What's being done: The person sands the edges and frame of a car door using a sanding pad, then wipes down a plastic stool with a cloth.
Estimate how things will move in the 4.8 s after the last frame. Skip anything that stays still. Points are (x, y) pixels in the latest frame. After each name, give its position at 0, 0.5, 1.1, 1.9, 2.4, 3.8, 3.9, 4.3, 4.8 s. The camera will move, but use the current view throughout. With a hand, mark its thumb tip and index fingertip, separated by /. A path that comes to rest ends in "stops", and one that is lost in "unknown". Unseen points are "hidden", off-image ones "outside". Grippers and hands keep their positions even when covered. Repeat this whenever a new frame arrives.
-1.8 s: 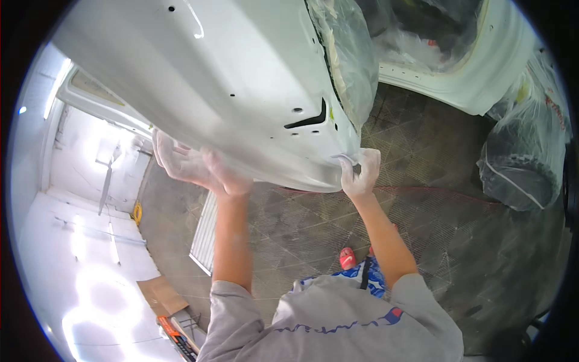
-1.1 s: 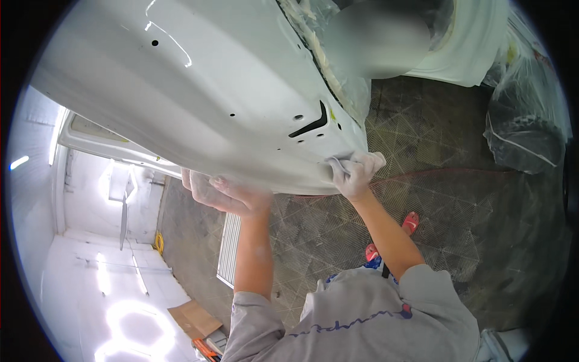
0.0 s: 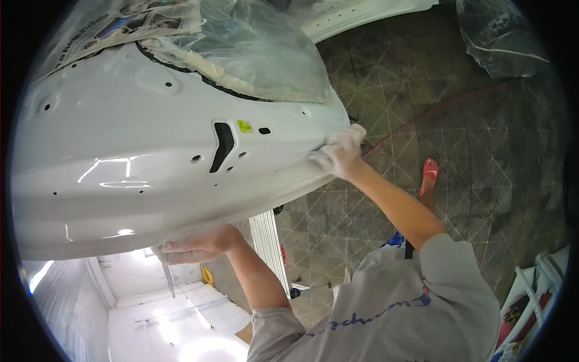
purple sanding pad: (320, 154) (375, 148) (389, 106) (309, 119) (271, 155) (265, 164) stops
left hand: (164, 241)/(152, 230) (188, 238)/(166, 231) (376, 129)/(350, 141) (309, 109)/(293, 128) (288, 146)/(276, 159) (279, 151)/(260, 168) (256, 150)/(232, 169) (258, 156)/(233, 171) (276, 151)/(258, 170)
right hand: (296, 160)/(314, 157) (369, 150)/(378, 150) (391, 101)/(384, 97) (185, 65)/(165, 70) (168, 184)/(151, 190) (159, 183)/(141, 195) (160, 187)/(142, 200) (165, 191)/(149, 202) (175, 197)/(159, 206)

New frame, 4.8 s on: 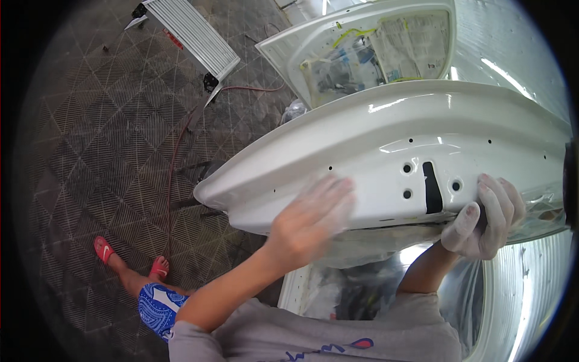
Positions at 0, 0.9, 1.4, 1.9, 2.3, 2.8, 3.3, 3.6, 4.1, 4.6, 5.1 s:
purple sanding pad: (342, 206) (354, 202) (350, 224) (372, 223) (342, 241) (346, 253) (350, 266) (335, 225) (369, 230) (402, 199) (380, 225)
left hand: (340, 225)/(349, 199) (338, 226)/(342, 205) (333, 230)/(337, 206) (374, 234)/(380, 216) (355, 248)/(359, 223) (403, 252)/(412, 223) (349, 274)/(353, 257) (343, 261)/(346, 235) (370, 250)/(381, 220) (392, 232)/(402, 202) (380, 243)/(389, 219)
right hand: (472, 206)/(482, 185) (470, 203)/(473, 183) (480, 208)/(484, 186) (472, 237)/(479, 215) (471, 244)/(478, 222) (470, 239)/(477, 216) (469, 233)/(474, 213) (469, 231)/(476, 210) stops

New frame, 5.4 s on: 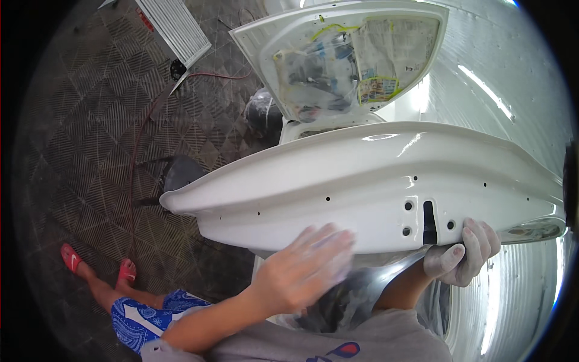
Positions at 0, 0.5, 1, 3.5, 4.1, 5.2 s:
purple sanding pad: (340, 261) (264, 243) (224, 236) (215, 230) (326, 250) (309, 276)
left hand: (339, 267)/(348, 246) (276, 254)/(275, 237) (236, 246)/(237, 234) (228, 235)/(221, 226) (322, 261)/(327, 239) (308, 271)/(320, 266)
right hand: (458, 247)/(465, 227) (457, 241)/(465, 220) (468, 228)/(475, 209) (477, 219)/(477, 207) (458, 249)/(467, 223) (425, 256)/(427, 248)

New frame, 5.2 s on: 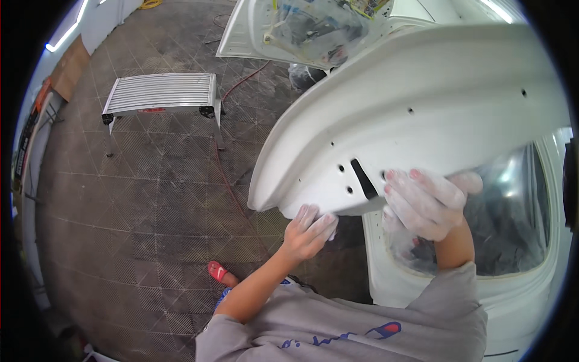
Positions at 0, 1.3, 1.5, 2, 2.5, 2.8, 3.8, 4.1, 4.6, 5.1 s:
purple sanding pad: (329, 229) (325, 319) (320, 332) (255, 296) (251, 319) (269, 280) (295, 208) (293, 200) (276, 220) (278, 186)
left hand: (332, 223)/(334, 219) (258, 214)/(280, 197) (262, 226)/(278, 213) (265, 202)/(294, 203) (242, 218)/(250, 213) (231, 222)/(245, 221) (343, 115)/(397, 75) (336, 112)/(387, 85) (351, 144)/(399, 108) (279, 47)/(303, 11)
right hand: (394, 202)/(390, 192) (327, 318)/(320, 316) (320, 332)/(316, 328) (251, 297)/(260, 295) (249, 317)/(248, 316) (270, 284)/(272, 279) (303, 197)/(301, 212) (296, 189)/(296, 204) (283, 207)/(281, 221) (272, 177)/(271, 195)

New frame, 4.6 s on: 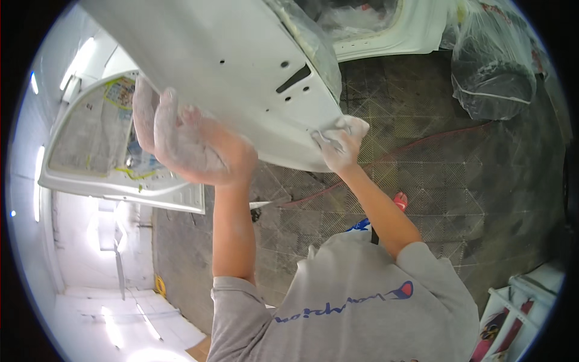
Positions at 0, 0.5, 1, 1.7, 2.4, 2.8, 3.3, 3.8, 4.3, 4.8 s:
purple sanding pad: (322, 138) (288, 139) (299, 137) (302, 135) (302, 130) (262, 130) (302, 140) (385, 163) (446, 167) (318, 122)
left hand: (196, 101)/(164, 89) (165, 153)/(141, 146) (142, 136)/(125, 119) (153, 149)/(128, 130) (166, 139)/(143, 117) (175, 135)/(167, 115) (200, 122)/(203, 104) (348, 150)/(329, 123) (363, 145)/(337, 146) (244, 153)/(213, 156)
right hand: (311, 133)/(322, 134) (281, 144)/(295, 143) (292, 139)/(304, 140) (298, 138)/(311, 138) (290, 132)/(304, 128) (260, 131)/(272, 131) (292, 138)/(302, 138) (370, 165)/(380, 166) (441, 170)/(442, 165) (313, 123)/(317, 111)

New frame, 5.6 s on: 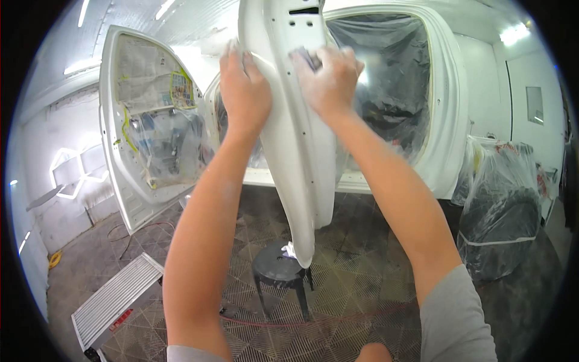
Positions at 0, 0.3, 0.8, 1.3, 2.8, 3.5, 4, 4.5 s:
purple sanding pad: (306, 58) (297, 75) (289, 15) (297, 92) (287, 33) (314, 166) (297, 57) (308, 114)
left hand: (247, 55)/(237, 43) (244, 61)/(236, 52) (253, 56)/(246, 43) (239, 64)/(233, 49) (243, 57)/(233, 43) (243, 55)/(232, 40) (240, 56)/(227, 42) (235, 58)/(222, 42)
right hand: (294, 53)/(307, 57) (281, 66)/(300, 78) (280, 19)/(293, 28) (285, 92)/(299, 96) (277, 43)/(297, 45) (304, 155)/(315, 166) (287, 52)/(300, 55) (292, 113)/(311, 115)

